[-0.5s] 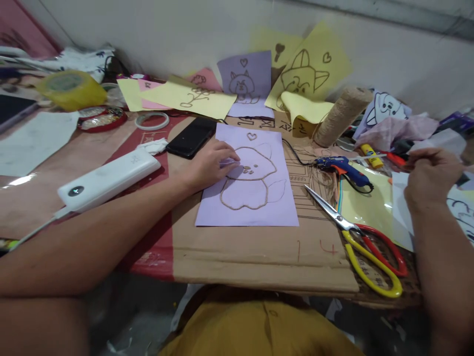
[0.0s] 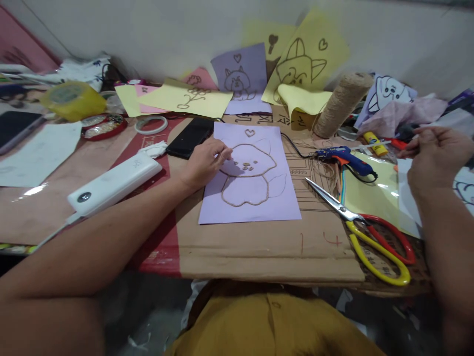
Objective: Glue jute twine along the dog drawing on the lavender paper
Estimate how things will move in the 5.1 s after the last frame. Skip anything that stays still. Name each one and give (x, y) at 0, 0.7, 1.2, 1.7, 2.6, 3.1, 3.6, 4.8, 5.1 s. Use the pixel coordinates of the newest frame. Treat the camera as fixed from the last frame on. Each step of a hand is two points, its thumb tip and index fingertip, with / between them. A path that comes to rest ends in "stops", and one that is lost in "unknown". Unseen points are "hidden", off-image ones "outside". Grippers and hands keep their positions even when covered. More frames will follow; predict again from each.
jute twine strand: hidden (302, 129) (290, 139) (253, 136) (252, 160) (240, 145) (231, 139) (231, 146) (232, 147)
left hand: (231, 150)/(228, 162) (295, 120)/(309, 131) (306, 158)/(283, 159) (255, 110)/(240, 134) (243, 154)/(244, 164) (227, 151)/(239, 151) (226, 144)/(233, 143) (228, 149)/(232, 146) (229, 149)/(233, 147)
right hand: (420, 137)/(411, 132) (290, 145)/(304, 92) (291, 161)/(283, 116) (340, 127)/(339, 128) (259, 163)/(260, 165) unknown

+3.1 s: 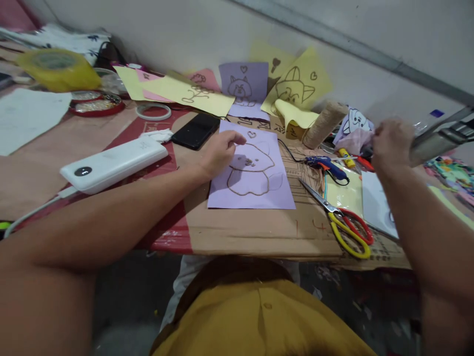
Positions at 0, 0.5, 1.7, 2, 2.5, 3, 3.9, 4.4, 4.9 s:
red and yellow scissors: (334, 213) (334, 213) (334, 213) (334, 213) (339, 209) (387, 192) (330, 201) (296, 192) (387, 186)
jute twine strand: (247, 142) (238, 137) (236, 143) (238, 144) (240, 147) (241, 149) (282, 186) (281, 184) (234, 125)
left hand: (234, 146)/(245, 148) (234, 140)/(239, 140) (233, 145)/(236, 144) (235, 145)/(238, 144) (238, 148)/(239, 147) (238, 151)/(241, 150) (282, 187)/(279, 190) (285, 186)/(288, 188) (237, 129)/(241, 134)

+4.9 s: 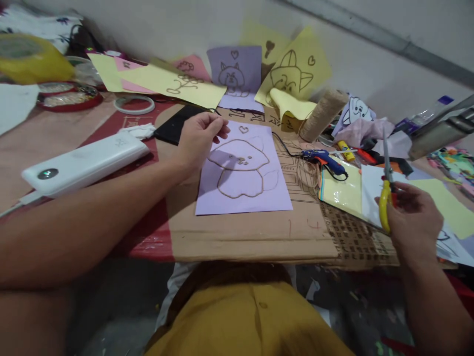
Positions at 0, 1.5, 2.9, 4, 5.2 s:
red and yellow scissors: (388, 182) (403, 202) stops
jute twine strand: (221, 118) (237, 141) (235, 141) (247, 150) (292, 168)
left hand: (224, 122)/(229, 128) (235, 141)/(236, 146) (234, 143)/(234, 141) (244, 151)/(245, 152) (287, 173)/(297, 165)
right hand: (378, 200)/(393, 182) (345, 148)/(340, 145) (330, 147)/(326, 150) (314, 158)/(310, 163) (296, 171)/(299, 170)

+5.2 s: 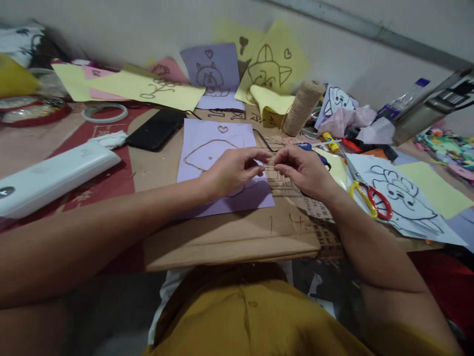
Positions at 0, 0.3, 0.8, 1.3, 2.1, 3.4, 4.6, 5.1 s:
blue hot glue gun: (309, 149) (309, 149) (309, 149) (309, 149) (353, 102) (288, 134) stops
jute twine strand: (269, 165) (269, 163) (265, 162) (259, 151) (250, 144) (249, 140) stops
left hand: (264, 171)/(274, 162) (270, 168)/(267, 172) (270, 167)/(262, 171) (264, 156)/(256, 160) (254, 147)/(247, 153) (248, 145)/(245, 153) stops
right hand: (273, 168)/(276, 166) (271, 160)/(273, 158) (266, 160)/(268, 161) (305, 142)/(310, 139) (337, 124)/(339, 121) (288, 158)/(286, 154) stops

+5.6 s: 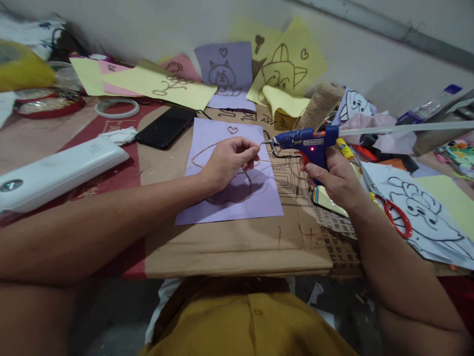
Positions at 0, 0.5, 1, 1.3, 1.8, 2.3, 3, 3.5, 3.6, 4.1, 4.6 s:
blue hot glue gun: (311, 141) (311, 141) (314, 137) (314, 133) (314, 155) stops
jute twine strand: (262, 143) (262, 144) (262, 144) (263, 146) (272, 157) (276, 164) (279, 176) (281, 176) (280, 175) (277, 169) (279, 168)
left hand: (261, 150)/(258, 153) (259, 151)/(258, 153) (263, 147)/(258, 155) (268, 148)/(261, 153) (277, 158)/(269, 164) (281, 164)/(273, 177) (285, 182)/(281, 183) (283, 181)/(278, 183) (283, 180)/(278, 181) (281, 172)/(273, 177) (280, 167)/(270, 168)
right hand: (303, 164)/(304, 156) (303, 164)/(304, 157) (306, 158)/(307, 151) (309, 145)/(311, 152) (306, 144)/(306, 141) (279, 162)/(282, 167) (280, 168)/(295, 180) (281, 172)/(286, 177) (285, 169)/(285, 170) (363, 128)/(348, 153) (294, 158)/(294, 166)

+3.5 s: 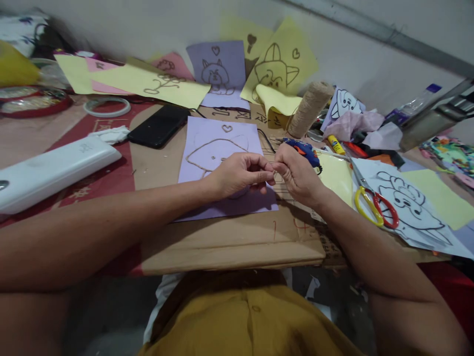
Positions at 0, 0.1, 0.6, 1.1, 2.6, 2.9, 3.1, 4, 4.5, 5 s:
blue hot glue gun: (304, 150) (304, 150) (304, 150) (304, 150) (313, 138) (331, 140) (370, 106) (273, 150) (265, 142) (268, 147)
jute twine strand: (274, 172) (274, 171) (271, 165) (272, 164) (262, 186) (263, 183) (259, 184) (263, 198) stops
left hand: (277, 176)/(271, 178) (277, 176)/(271, 177) (274, 168)/(267, 173) (273, 163)/(264, 165) (255, 203)/(259, 205) (252, 186)/(252, 189) (251, 176)/(247, 179) (258, 220)/(263, 225) (259, 215)/(263, 218) (259, 219)/(263, 222)
right hand: (274, 167)/(279, 172) (277, 164)/(278, 166) (349, 124)/(337, 148) (286, 154)/(287, 162) (316, 156)/(315, 152) (338, 160)/(335, 148) (347, 141)/(359, 127) (274, 168)/(274, 150) (269, 162)/(268, 146) (271, 166)/(270, 150)

